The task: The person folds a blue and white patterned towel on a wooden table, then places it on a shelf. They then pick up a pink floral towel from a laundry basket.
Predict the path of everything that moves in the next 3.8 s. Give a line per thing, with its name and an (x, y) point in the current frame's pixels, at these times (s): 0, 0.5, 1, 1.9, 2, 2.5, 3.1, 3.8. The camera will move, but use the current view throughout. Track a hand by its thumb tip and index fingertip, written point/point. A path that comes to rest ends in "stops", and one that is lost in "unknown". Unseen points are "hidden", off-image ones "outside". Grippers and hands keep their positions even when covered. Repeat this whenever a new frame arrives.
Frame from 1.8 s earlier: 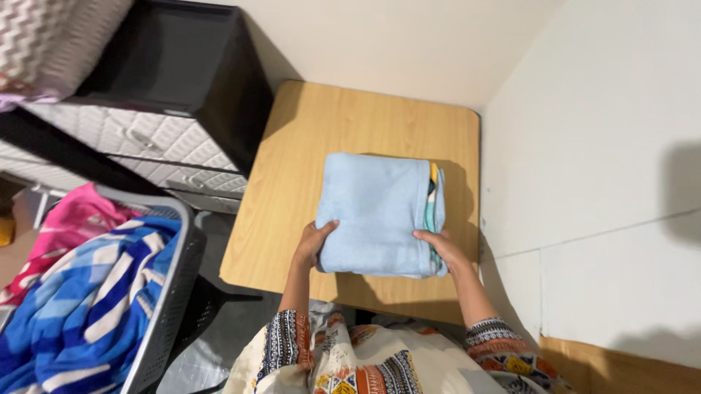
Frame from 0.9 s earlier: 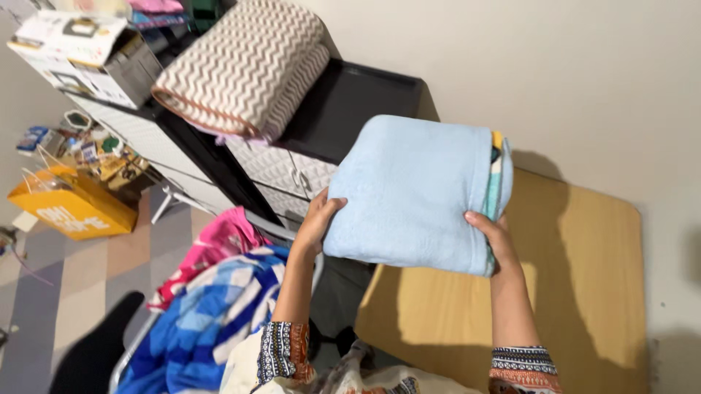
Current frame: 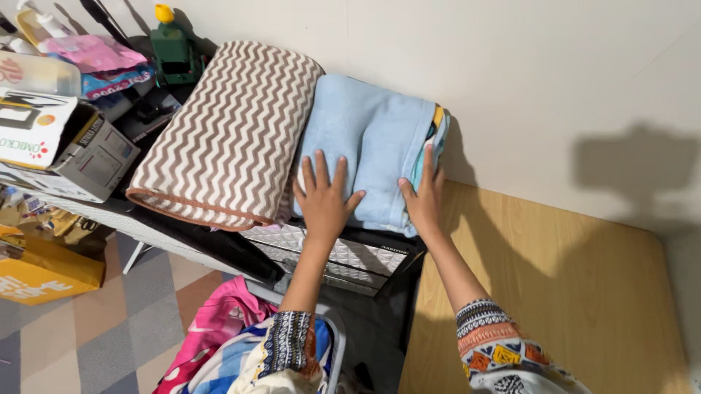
folded light blue blanket: (370, 151) (373, 156) (375, 171) stops
blue and white patterned towel: (241, 361) (241, 361) (241, 361) (241, 361) (241, 361) outside outside outside
left hand: (363, 192)/(341, 158) (342, 197)/(327, 166) (329, 340)/(313, 313) outside outside outside outside outside
right hand: (401, 181)/(432, 146) (411, 194)/(419, 170) (416, 316)/(417, 293) outside outside outside outside outside

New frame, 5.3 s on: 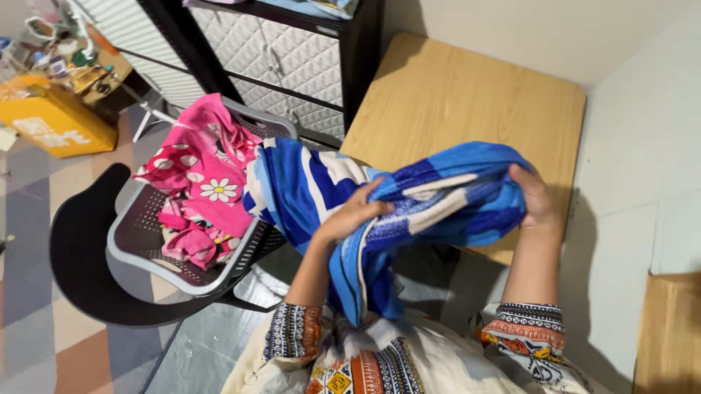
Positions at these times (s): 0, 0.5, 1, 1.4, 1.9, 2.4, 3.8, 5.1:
blue and white patterned towel: (378, 213) (380, 215) (349, 201) (382, 202) (422, 182) (502, 129) (444, 156) (480, 135)
left hand: (391, 208)/(397, 184) (348, 178)/(356, 168) (390, 167)/(386, 152) (404, 262)/(390, 182) (394, 166)/(404, 157) (506, 64)/(509, 66) (391, 103)/(386, 97) (424, 58)/(427, 48)
right hand: (512, 165)/(496, 154) (474, 204)/(462, 183) (392, 221)/(403, 178) (470, 166)/(476, 153) (523, 147)/(527, 137) (636, 103)/(648, 93) (494, 191)/(507, 169) (569, 104)/(570, 111)

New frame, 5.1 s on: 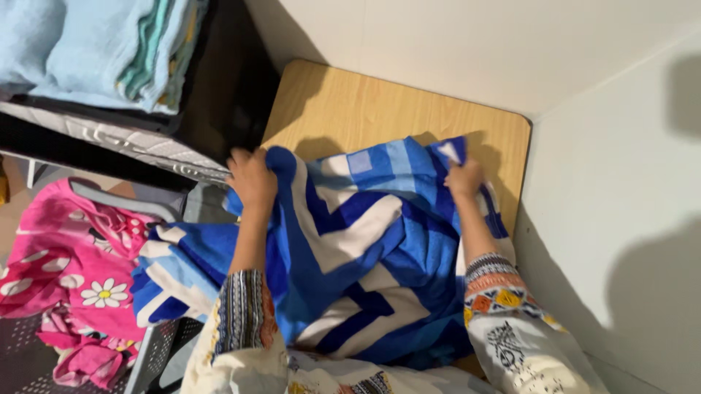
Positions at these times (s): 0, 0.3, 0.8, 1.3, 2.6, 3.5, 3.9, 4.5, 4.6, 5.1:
blue and white patterned towel: (350, 252) (374, 222) (380, 221) (377, 209) (345, 235) (369, 278) (358, 299) (320, 331) (319, 330) (310, 320)
left hand: (261, 168)/(262, 153) (273, 100)/(273, 93) (362, 180)/(338, 153) (356, 148)/(338, 118) (356, 347)/(359, 327) (392, 329)/(392, 317) (382, 352)/(363, 331) outside/(307, 376) outside/(291, 384) outside/(332, 383)
right hand: (449, 160)/(452, 165) (523, 141)/(547, 137) (454, 181)/(481, 165) (465, 159)/(493, 139) (403, 322)/(423, 312) (450, 352)/(431, 333) (402, 361)/(400, 353) outside/(322, 391) outside (336, 393)/(339, 377)

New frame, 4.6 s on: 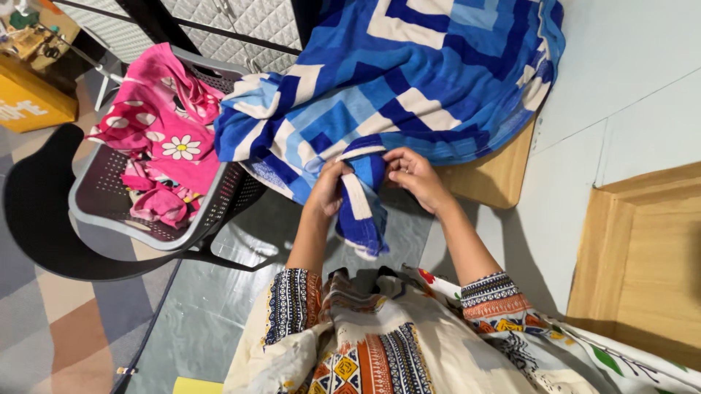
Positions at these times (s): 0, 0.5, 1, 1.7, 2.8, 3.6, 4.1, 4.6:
blue and white patterned towel: (394, 101) (384, 101) (377, 113) (387, 106) (392, 102) (403, 103) (409, 88) (404, 99)
left hand: (349, 170)/(351, 164) (360, 156)/(391, 159) (322, 165)/(336, 168) (291, 160)/(296, 150) (423, 195)/(412, 180) (395, 179)/(400, 164) (350, 154)/(354, 145) (342, 174)/(344, 162)
right hand: (389, 174)/(383, 161) (385, 187)/(388, 182) (449, 181)/(448, 160) (510, 192)/(507, 174) (438, 211)/(434, 203) (495, 182)/(509, 165) (441, 187)/(452, 166) (427, 164)/(439, 155)

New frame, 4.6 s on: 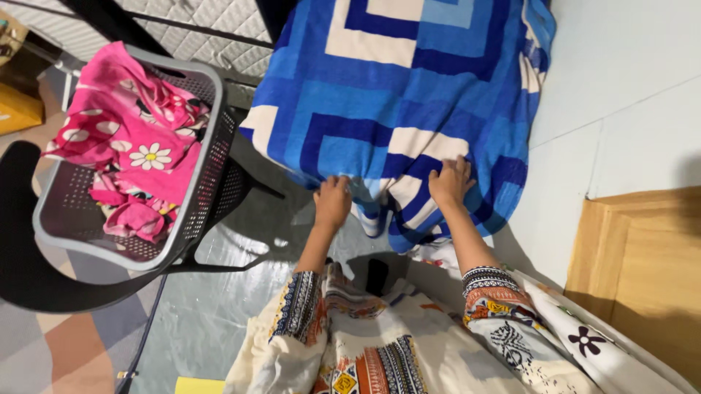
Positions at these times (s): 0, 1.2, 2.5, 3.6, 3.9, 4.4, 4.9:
blue and white patterned towel: (405, 109) (381, 96) (402, 75) (432, 76) (437, 56) (448, 42) (476, 5)
left hand: (348, 194)/(348, 181) (249, 145)/(247, 142) (339, 120)/(332, 94) (435, 36)/(434, 24) outside outside outside
right hand: (433, 173)/(445, 162) (339, 151)/(339, 135) (426, 136)/(430, 122) (553, 25)/(558, 17) outside outside outside

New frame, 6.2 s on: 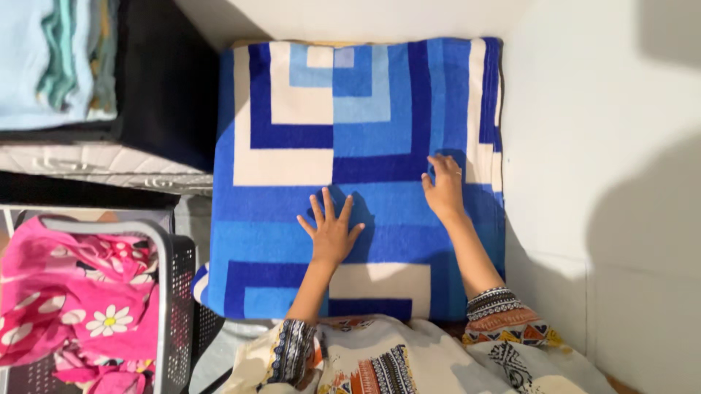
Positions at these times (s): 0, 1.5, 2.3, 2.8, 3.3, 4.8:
blue and white patterned towel: (356, 181) (364, 233) (365, 248) (362, 250) (361, 274) (353, 311)
left hand: (363, 226)/(349, 197) (431, 343)/(430, 327) (445, 303)/(440, 298) (429, 291)/(429, 291) (427, 356)/(406, 330) (333, 385)/(320, 377)
right hand: (425, 175)/(430, 157) (479, 297)/(489, 288) (465, 335)/(461, 312) (453, 353)/(449, 334) (435, 299)/(428, 294) (395, 369)/(389, 362)

